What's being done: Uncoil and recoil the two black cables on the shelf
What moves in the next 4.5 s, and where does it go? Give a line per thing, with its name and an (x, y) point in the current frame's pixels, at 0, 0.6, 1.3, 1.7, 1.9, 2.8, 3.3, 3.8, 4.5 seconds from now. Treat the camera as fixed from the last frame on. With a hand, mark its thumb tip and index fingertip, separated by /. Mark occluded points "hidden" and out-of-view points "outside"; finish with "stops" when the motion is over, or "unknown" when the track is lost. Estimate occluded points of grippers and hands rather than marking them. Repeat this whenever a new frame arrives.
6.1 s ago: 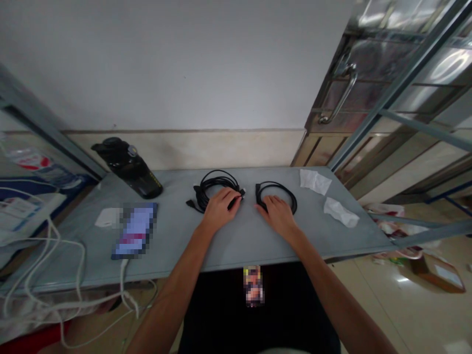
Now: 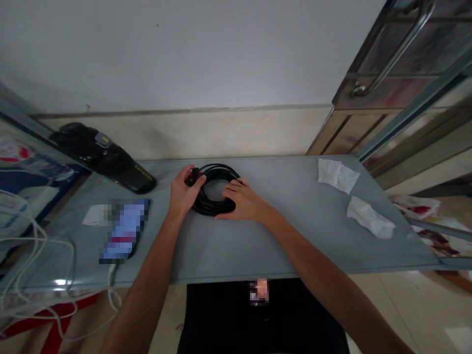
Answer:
short thick black cable: (215, 194) (223, 191) (236, 193) stops
long black coiled cable: (219, 188) (225, 189) (236, 193) (236, 191) (237, 189) (240, 189) (234, 185) (243, 187) (243, 191)
left hand: (205, 176)/(197, 166) (213, 180)/(205, 165) (224, 180)/(218, 169) (225, 178)/(224, 166) (227, 175)/(226, 166) (223, 171)/(223, 167) (221, 172)/(224, 167) (224, 173)/(222, 167) (224, 174)/(222, 168)
right hand: (215, 221)/(224, 203) (232, 178)/(237, 172) (248, 172)/(245, 170) (249, 169)/(246, 172) (250, 168)/(246, 172) (250, 167)/(249, 175) (248, 167)/(246, 172) (251, 167)/(246, 172) (251, 168)/(249, 174)

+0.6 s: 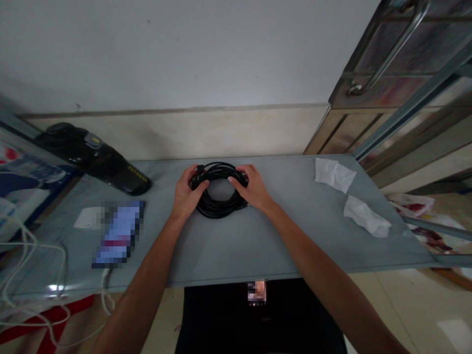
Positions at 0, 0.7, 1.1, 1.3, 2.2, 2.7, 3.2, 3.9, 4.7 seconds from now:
short thick black cable: (220, 192) (233, 194) stops
long black coiled cable: (221, 190) (232, 194) (232, 191) (234, 190) (237, 190) (230, 185) (239, 188) (239, 192) (235, 193)
left hand: (210, 181)/(201, 166) (220, 181)/(215, 169) (222, 178)/(220, 166) (224, 176)/(222, 166) (220, 172)/(220, 167) stops
right hand: (229, 179)/(234, 172) (245, 172)/(242, 170) (246, 169)/(243, 172) stops

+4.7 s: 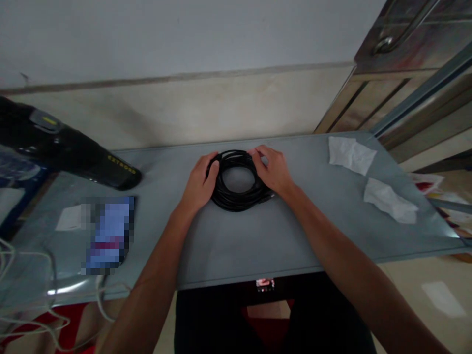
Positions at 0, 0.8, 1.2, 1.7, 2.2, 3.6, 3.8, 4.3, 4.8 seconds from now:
short thick black cable: (238, 181) (235, 174) (243, 167) (259, 161) (298, 154) (320, 153) (338, 145) hidden (255, 142)
long black coiled cable: (240, 182) (239, 174) (247, 167) (261, 163) (294, 160) (300, 167) stops
left hand: (219, 162)/(221, 154) (217, 162)/(219, 155) (212, 160)/(215, 157) (211, 165)/(215, 162) (216, 169)/(220, 166) (215, 170)/(218, 170) (214, 171)/(216, 171) (224, 179)/(218, 164) (231, 183)/(231, 167)
right hand: (250, 151)/(248, 158) (217, 215)/(220, 186) (228, 194)/(232, 170) (242, 187)/(249, 166) (283, 178)/(296, 173) (318, 155)/(305, 166) (409, 105)/(342, 135) unknown

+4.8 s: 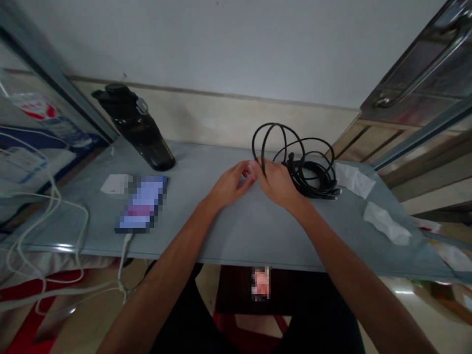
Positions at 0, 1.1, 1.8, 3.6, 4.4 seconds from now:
short thick black cable: (284, 148) (294, 154) (297, 157) hidden (256, 174)
left hand: (255, 179)/(256, 167) (254, 161)/(253, 163) (255, 165)/(254, 168) (260, 183)/(262, 173) (240, 163)/(241, 155)
right hand: (250, 163)/(251, 171) (259, 176)/(268, 162) (269, 175)/(270, 170) unknown

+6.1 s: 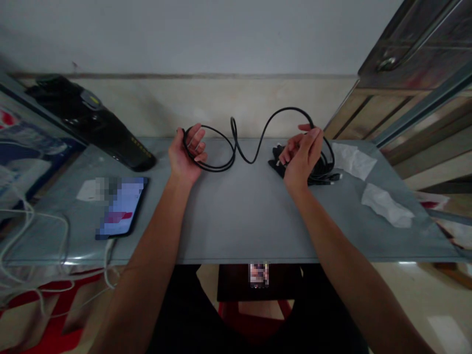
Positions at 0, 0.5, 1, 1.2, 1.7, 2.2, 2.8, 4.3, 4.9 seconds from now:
short thick black cable: (240, 148) (254, 146) (254, 148) (254, 148) (253, 147) (221, 151) (222, 152) (231, 157) (237, 154)
left hand: (181, 128)/(198, 124) (160, 129)/(184, 128) (161, 131)/(182, 129) (161, 130)/(183, 129) (174, 129)/(192, 129) (202, 131)/(213, 132) (205, 134)/(221, 136) (210, 131)/(226, 128) (234, 138)/(226, 148)
right hand: (318, 126)/(300, 131) (360, 129)/(336, 130) (359, 132)/(334, 133) (357, 132)/(333, 131) (348, 121)/(323, 126) (235, 176)/(227, 170) (228, 184)/(224, 181) (239, 179)/(234, 179) (252, 161)/(250, 160)

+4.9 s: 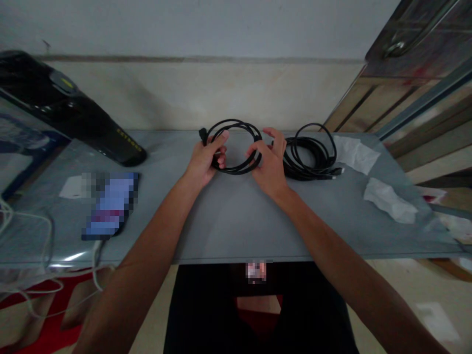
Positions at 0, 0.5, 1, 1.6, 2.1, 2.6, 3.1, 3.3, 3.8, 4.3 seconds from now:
short thick black cable: (233, 147) (237, 150) (234, 155) (235, 170) (235, 174) (234, 176) (227, 173) stops
left hand: (230, 130)/(222, 141) (230, 145)/(220, 144) (225, 148)/(223, 134) (235, 156)/(239, 140) (235, 160)/(249, 147) (242, 164)/(246, 154) (232, 158)/(234, 153) (217, 129)/(219, 138) (200, 118)/(204, 133) (191, 115)/(200, 141)
right hand: (249, 155)/(248, 154) (252, 145)/(253, 126) (253, 141)/(247, 142) (240, 160)/(240, 145) (237, 164)/(241, 152) (236, 161)/(248, 151) (252, 143)/(257, 144) (254, 142)/(258, 143) (256, 141)/(259, 145) (278, 152)/(297, 124)

